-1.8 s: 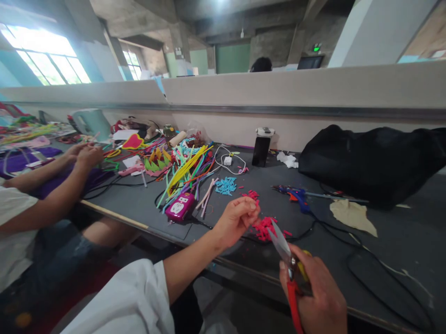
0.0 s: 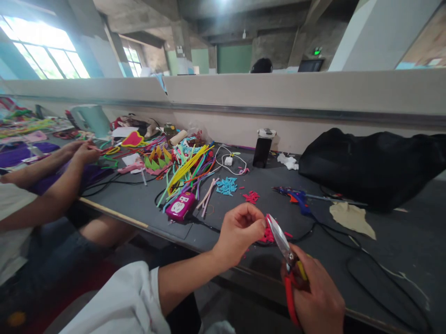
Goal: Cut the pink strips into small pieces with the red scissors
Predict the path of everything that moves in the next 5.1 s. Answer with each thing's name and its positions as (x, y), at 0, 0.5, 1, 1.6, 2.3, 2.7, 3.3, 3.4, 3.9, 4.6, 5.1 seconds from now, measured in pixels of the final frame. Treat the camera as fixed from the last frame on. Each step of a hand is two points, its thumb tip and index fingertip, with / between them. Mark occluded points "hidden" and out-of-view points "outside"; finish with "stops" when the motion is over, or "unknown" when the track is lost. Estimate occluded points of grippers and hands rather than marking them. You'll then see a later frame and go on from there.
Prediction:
scissors with red and yellow handles: (290, 257) (290, 255) (289, 255) (290, 255) (291, 255) (289, 255) (288, 251) (288, 252) (292, 250) (310, 256) (301, 251)
short pink strip: (267, 221) (264, 221) (264, 220) (263, 221) (263, 220) (262, 220) (260, 220) (259, 219) (259, 217) hidden hidden
left hand: (269, 223)/(263, 226) (261, 224)/(257, 229) (260, 225)/(257, 230) (261, 225)/(257, 229) (256, 224)/(255, 229) (258, 221)/(257, 228) (254, 221)/(256, 230) (254, 221)/(256, 230) (253, 216)/(255, 222) (248, 207)/(249, 209) (252, 226)/(255, 227)
right hand: (289, 264)/(289, 247) (289, 266)/(291, 245) (290, 266)/(291, 246) (290, 269)/(293, 246) (294, 265)/(292, 247) (294, 267)/(293, 246) (291, 265)/(295, 243) (291, 265)/(294, 242) (289, 262)/(293, 245) (293, 253)/(296, 242) (286, 256)/(289, 242)

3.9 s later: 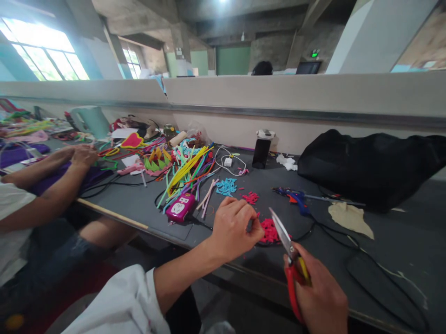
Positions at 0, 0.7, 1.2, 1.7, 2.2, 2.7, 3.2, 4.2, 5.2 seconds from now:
scissors with red and yellow handles: (291, 250) (309, 256) (300, 251) (296, 257) (290, 253) (289, 252) (290, 253) stops
left hand: (253, 217)/(255, 222) (247, 208)/(249, 210) (252, 227)/(255, 228) (264, 216)/(262, 213) (270, 220)/(268, 215) (270, 220)/(265, 216) (272, 220)/(267, 220) stops
right hand: (289, 262)/(293, 245) (293, 254)/(295, 243) (286, 256)/(289, 242) (289, 261)/(293, 244) (287, 263)/(290, 242) (288, 264)/(289, 242) (290, 265)/(288, 247) stops

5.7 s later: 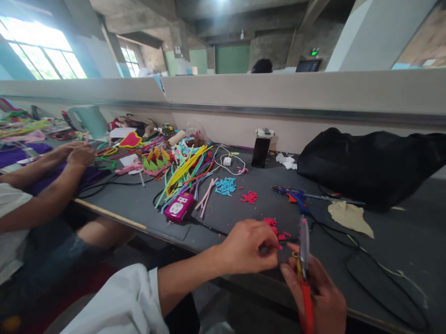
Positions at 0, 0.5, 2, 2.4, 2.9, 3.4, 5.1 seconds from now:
scissors with red and yellow handles: (303, 268) hidden (284, 259) (284, 259) (283, 258) (284, 259) hidden
short pink strip: (279, 247) hidden (266, 221) (267, 219) (268, 218) (268, 218) hidden
left hand: (273, 249)/(277, 250) (281, 266)/(278, 264) (270, 223)/(266, 225) (268, 223)/(264, 225) (271, 223)/(267, 225) (271, 223)/(267, 226) (278, 271)/(279, 268)

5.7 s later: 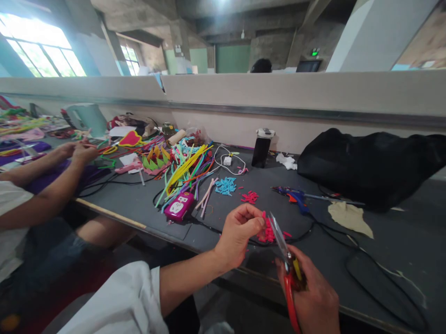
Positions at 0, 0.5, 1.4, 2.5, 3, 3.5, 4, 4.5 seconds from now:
scissors with red and yellow handles: (287, 257) (284, 257) (287, 257) (286, 259) (302, 266) (297, 264) (276, 308) outside
short pink strip: (264, 216) (265, 219) (266, 219) (268, 220) (247, 197) hidden hidden hidden
left hand: (267, 221)/(262, 221) (270, 223)/(263, 224) (269, 223)/(264, 224) (273, 226)/(267, 226) (246, 200)/(247, 201) (241, 197)/(245, 198) (257, 227)/(265, 226) (258, 229)/(260, 231)
right hand: (283, 264)/(287, 248) (281, 264)/(284, 248) (282, 264)/(286, 250) (283, 265)/(284, 252) (285, 263)/(289, 250) (283, 263)/(287, 249) (275, 319)/(264, 290) outside

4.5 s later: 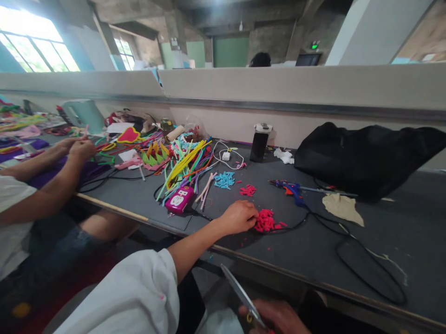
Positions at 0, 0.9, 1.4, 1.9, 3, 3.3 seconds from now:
scissors with red and yellow handles: (256, 318) (277, 238) (293, 238) (282, 227) (282, 228) (283, 231)
short pink strip: hidden (259, 213) (262, 201) (257, 197) (255, 200) (257, 201)
left hand: (255, 220)/(257, 222) (261, 214)/(260, 215) (261, 204)/(260, 202) (257, 200)/(255, 201) (257, 202)/(256, 205) (259, 204)/(258, 206)
right hand: (253, 328)/(239, 314) (273, 247)/(265, 250) (285, 247)/(282, 234) (287, 240)/(280, 218) (290, 244)/(283, 222) (289, 244)/(282, 225)

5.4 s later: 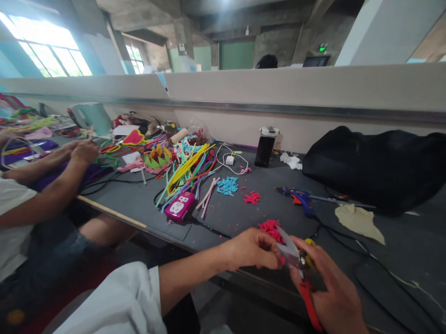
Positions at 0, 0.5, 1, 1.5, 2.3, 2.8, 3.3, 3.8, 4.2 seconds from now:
scissors with red and yellow handles: (300, 260) (293, 289) (295, 252) (291, 240) (282, 234) (280, 233) (281, 236) (282, 238) (283, 240)
short pink strip: (282, 261) (274, 241) (266, 223) (259, 206) (256, 206) (254, 207) (256, 209) stops
left hand: (285, 267)/(282, 263) (283, 276)/(275, 271) (278, 268)/(281, 272) (258, 210)/(257, 212) (260, 211)/(257, 212) (257, 212)/(253, 214) (259, 213)/(256, 215) stops
right hand: (296, 265)/(291, 242) (300, 277)/(279, 261) (291, 261)/(285, 243) (286, 246)/(287, 228) (287, 246)/(281, 225) (287, 248)/(280, 225) (288, 249)/(281, 228) (288, 250)/(281, 230) (291, 251)/(283, 233)

